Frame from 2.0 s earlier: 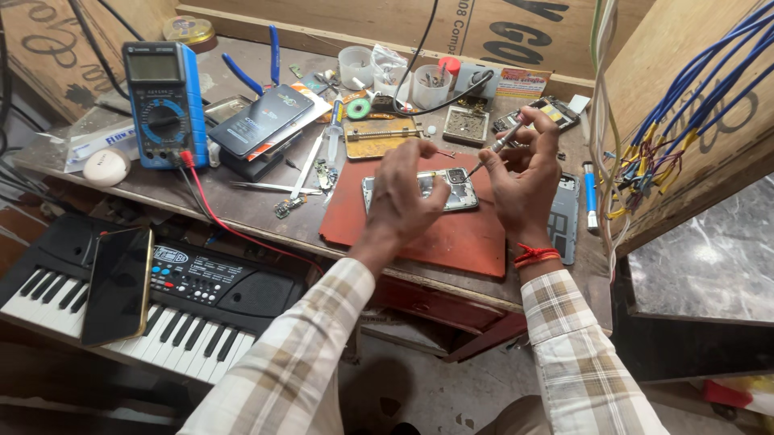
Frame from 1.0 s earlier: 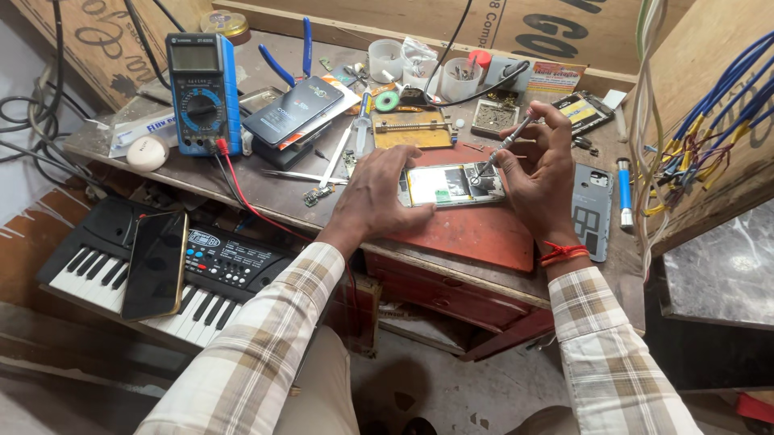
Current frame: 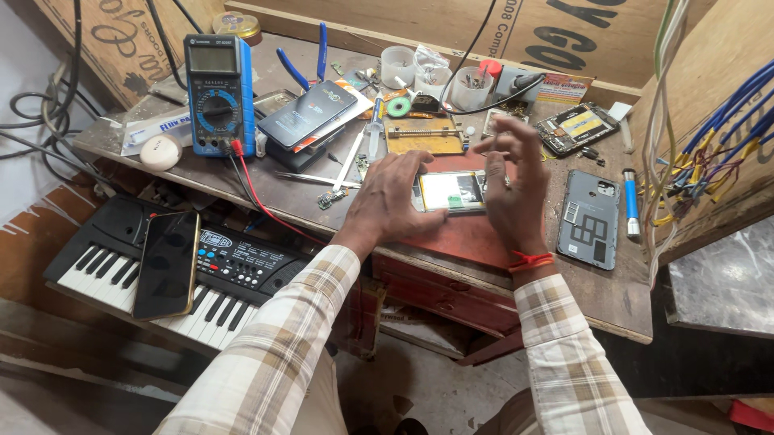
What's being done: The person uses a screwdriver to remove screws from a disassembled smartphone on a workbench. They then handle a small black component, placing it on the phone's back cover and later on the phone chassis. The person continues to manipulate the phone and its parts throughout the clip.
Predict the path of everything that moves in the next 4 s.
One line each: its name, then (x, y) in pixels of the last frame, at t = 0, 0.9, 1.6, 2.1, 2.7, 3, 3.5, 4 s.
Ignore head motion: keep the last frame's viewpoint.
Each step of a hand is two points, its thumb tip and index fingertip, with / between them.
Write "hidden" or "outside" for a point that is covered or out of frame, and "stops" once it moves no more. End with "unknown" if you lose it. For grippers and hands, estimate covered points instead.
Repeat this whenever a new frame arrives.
silver precision screwdriver with pink cap: (499, 152) (528, 159) (530, 161) stops
opened smartphone with exposed battery: (458, 191) (476, 199) (477, 199) stops
left hand: (441, 213)/(428, 156) (459, 219)/(446, 164) (459, 222)/(445, 166) stops
right hand: (488, 147)/(500, 118) (529, 153)/(549, 124) (533, 153)/(556, 123) (532, 154)/(557, 125) (538, 160)/(565, 124) (538, 162)/(568, 127) (539, 160)/(569, 124) (530, 158)/(563, 126)

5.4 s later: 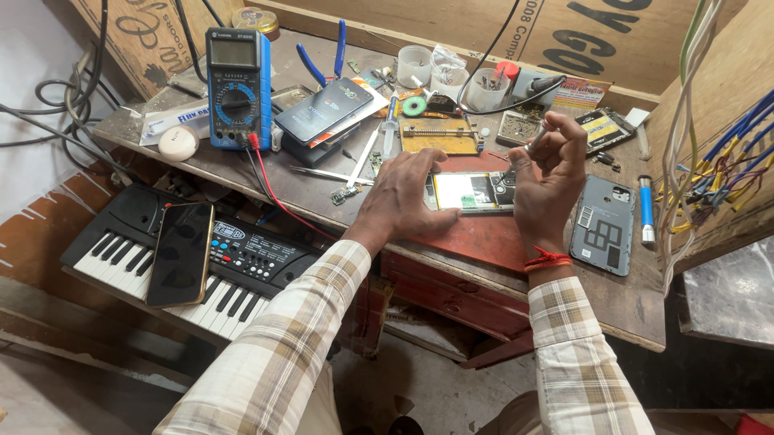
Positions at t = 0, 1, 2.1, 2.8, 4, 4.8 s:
right hand: (514, 147)/(549, 114) (528, 145)/(554, 115) (511, 154)/(542, 119) (516, 156)/(543, 121) (526, 153)/(565, 129) (522, 139)/(555, 119)

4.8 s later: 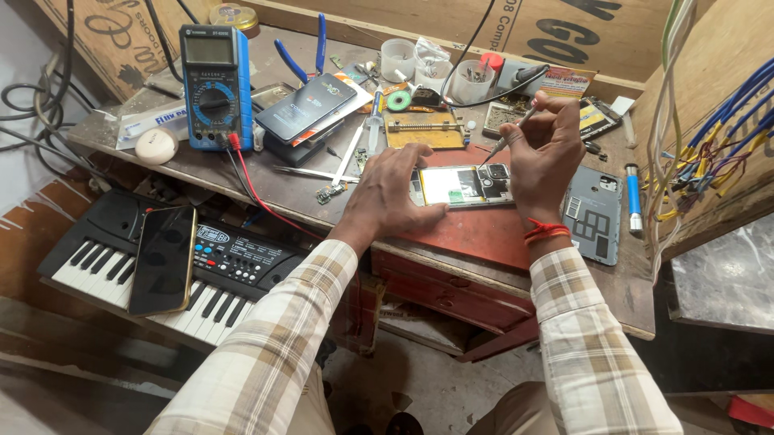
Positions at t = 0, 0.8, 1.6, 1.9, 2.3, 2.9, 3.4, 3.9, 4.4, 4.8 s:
right hand: (505, 122)/(536, 101) (496, 132)/(517, 102) (501, 130)/(523, 99) (500, 131)/(524, 98) (504, 129)/(531, 95) (506, 129)/(526, 93) (508, 127)/(529, 95) (509, 130)/(543, 90) stops

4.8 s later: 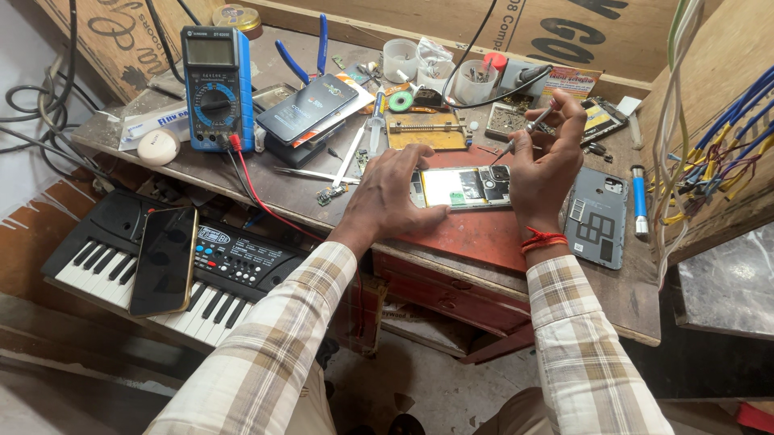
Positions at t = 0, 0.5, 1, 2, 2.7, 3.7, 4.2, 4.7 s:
silver precision screwdriver with pink cap: (522, 134) (515, 133) (519, 128) (528, 133) (532, 135) (533, 133) (558, 135) (552, 136)
right hand: (520, 129)/(552, 93) (516, 131)/(539, 88) (515, 130)/(542, 89) (527, 128)/(561, 95) (528, 132)/(569, 96) (526, 134)/(568, 95) (554, 134)/(601, 95) (548, 135)/(587, 94)

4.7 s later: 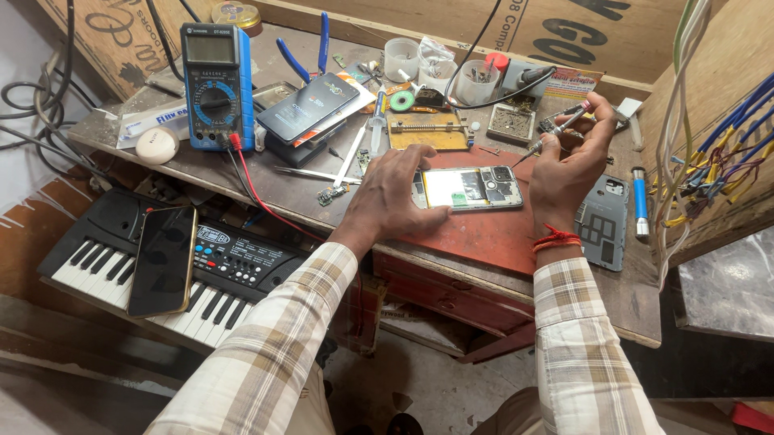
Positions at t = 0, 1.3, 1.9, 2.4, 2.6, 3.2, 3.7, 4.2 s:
right hand: (548, 135)/(587, 94) (538, 134)/(562, 95) (545, 137)/(566, 93) (541, 132)/(569, 99) (543, 137)/(573, 98) stops

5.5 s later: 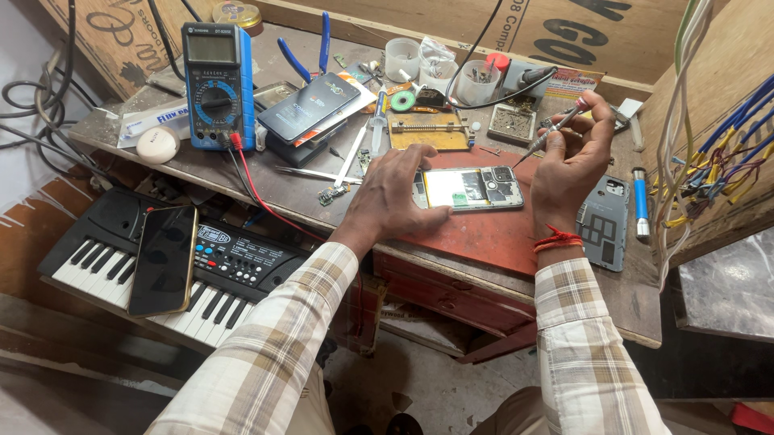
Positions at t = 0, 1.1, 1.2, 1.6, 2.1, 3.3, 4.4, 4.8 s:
silver precision screwdriver with pink cap: (548, 134) (533, 150) (532, 152) (521, 157) (523, 173) stops
left hand: (444, 212)/(431, 153) (445, 213)/(431, 153) (445, 214)/(431, 153) (441, 213)/(429, 154) (443, 201)/(427, 154) (441, 200)/(426, 155) (435, 196)/(421, 152) (434, 195)/(420, 151)
right hand: (556, 131)/(583, 96) (529, 158)/(542, 126) (527, 160)/(537, 128) (525, 151)/(529, 141) (589, 143)/(595, 133) (600, 130)/(601, 127) (523, 160)/(521, 153) (520, 159)/(519, 152)

